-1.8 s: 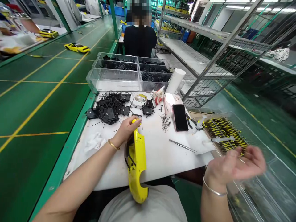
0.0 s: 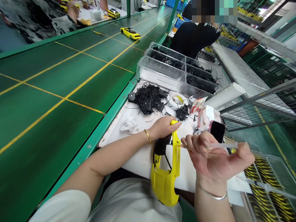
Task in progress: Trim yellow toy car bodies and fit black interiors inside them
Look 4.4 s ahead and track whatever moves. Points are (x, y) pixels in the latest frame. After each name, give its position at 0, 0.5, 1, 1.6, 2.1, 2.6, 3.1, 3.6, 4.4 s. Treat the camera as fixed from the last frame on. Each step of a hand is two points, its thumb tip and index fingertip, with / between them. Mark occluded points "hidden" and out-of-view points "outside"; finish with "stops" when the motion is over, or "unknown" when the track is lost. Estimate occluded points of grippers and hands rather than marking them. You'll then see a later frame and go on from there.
translucent glue syringe: (217, 146) (232, 155) (240, 161) (247, 164) stops
metal tweezers: (207, 168) (207, 168) (207, 168) (220, 169) (216, 160) stops

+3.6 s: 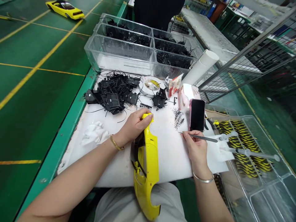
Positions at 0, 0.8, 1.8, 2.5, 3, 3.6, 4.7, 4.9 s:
yellow toy car body: (147, 166) (146, 166) (148, 173) (148, 173) (149, 171) stops
metal tweezers: (199, 137) (200, 137) (179, 177) (180, 180) (208, 194) (193, 178) stops
left hand: (153, 115)/(152, 120) (153, 115)/(152, 120) (155, 139)/(159, 140) (159, 148)/(159, 139) (159, 148)/(159, 138) (157, 148)/(158, 138) stops
right hand: (185, 132)/(190, 133) (185, 132)/(191, 133) (165, 153)/(174, 158) (164, 155)/(171, 159) (177, 158)/(185, 164) (166, 155)/(172, 157) stops

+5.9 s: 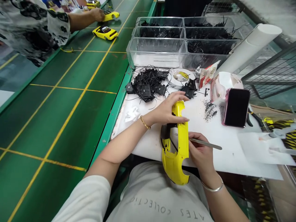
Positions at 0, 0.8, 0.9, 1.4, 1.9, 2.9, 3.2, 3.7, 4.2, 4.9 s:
yellow toy car body: (176, 143) (171, 136) (171, 136) (160, 138) (158, 140) (158, 141) (158, 139) (159, 139) (159, 139) (158, 144)
metal tweezers: (201, 142) (194, 146) (196, 143) (201, 121) (197, 121) (194, 120) (199, 121) (200, 128) (204, 128) (201, 104)
left hand: (188, 121)/(187, 108) (166, 100)/(158, 102) (167, 98)/(158, 101) (174, 101)/(168, 102) (169, 97)/(166, 95) (169, 97)/(168, 95) (167, 100)/(170, 102) (165, 104)/(170, 103) (171, 101)/(172, 102) (172, 92)/(171, 105)
right hand: (184, 138)/(187, 137) (183, 143)/(181, 134) (187, 141)/(183, 134) (188, 118)/(189, 118) (182, 120)/(186, 120) (181, 119)/(186, 119) (185, 120)/(191, 119) (186, 128)/(190, 127) (189, 125)/(195, 125) (180, 103)/(189, 102)

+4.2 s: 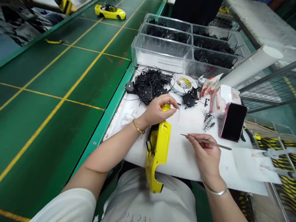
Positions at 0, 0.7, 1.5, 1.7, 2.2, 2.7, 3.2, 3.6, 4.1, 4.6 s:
yellow toy car body: (158, 149) (159, 156) stops
metal tweezers: (207, 142) (211, 120) (206, 131) (203, 135) (204, 133) (204, 148) (196, 145) (196, 145) (223, 155) (216, 152)
left hand: (176, 110)/(176, 110) (181, 101)/(175, 113) (181, 101)/(175, 112) (181, 101)/(175, 112) (181, 102)/(177, 112) (175, 121)/(174, 124) (169, 130)/(171, 129) (169, 134)/(170, 126) (167, 135)/(167, 125) (169, 137)/(169, 127)
right hand: (190, 136)/(196, 137) (187, 114)/(197, 114) (184, 119)/(192, 121) (181, 120)/(188, 122) (182, 119)/(187, 121) (184, 139)/(192, 143) (178, 139)/(185, 142) (178, 139)/(185, 142) (203, 144)/(202, 144) (200, 152)/(197, 144)

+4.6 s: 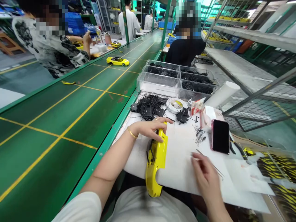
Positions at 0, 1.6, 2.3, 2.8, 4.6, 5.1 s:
yellow toy car body: (156, 160) (174, 161) (167, 158) (167, 159) (179, 168) (179, 168)
long translucent syringe: hidden (247, 191) (189, 165) (189, 165) hidden hidden
left hand: (164, 143)/(164, 137) (157, 176)/(162, 147) (158, 174)/(160, 150) (158, 173)/(160, 150) (150, 143)/(154, 136) (150, 116)/(148, 107)
right hand: (190, 158)/(189, 153) (243, 190)/(232, 188) (193, 162)/(183, 167) (194, 162)/(184, 166) unknown

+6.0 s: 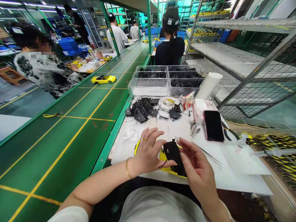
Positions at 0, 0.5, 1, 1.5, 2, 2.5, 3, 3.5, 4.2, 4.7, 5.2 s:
black wired interior panel: (172, 152) (176, 159) (179, 160) (176, 159) (175, 159) (176, 159) (176, 157) (176, 157) (176, 157) (176, 157) hidden
small black and yellow insert: hidden hidden hidden hidden hidden hidden hidden hidden (273, 199) (146, 165) (142, 155)
left hand: (176, 162)/(167, 143) (180, 178)/(171, 150) (167, 172)/(175, 166) (163, 159)/(163, 161) (163, 161)/(165, 159) (163, 161)/(166, 162) (151, 169)/(162, 161) (148, 166)/(163, 168) (178, 189)/(188, 172) (146, 171)/(148, 171) (137, 146)/(137, 153)
right hand: (184, 154)/(184, 141) (190, 158)/(189, 147) (187, 158)/(184, 145) (190, 158)/(190, 150) (190, 157)/(189, 151) (190, 156)/(189, 150) (253, 166)/(265, 159) (295, 178)/(295, 176) (291, 214)/(281, 186) (152, 175)/(148, 158) (146, 159)/(141, 148)

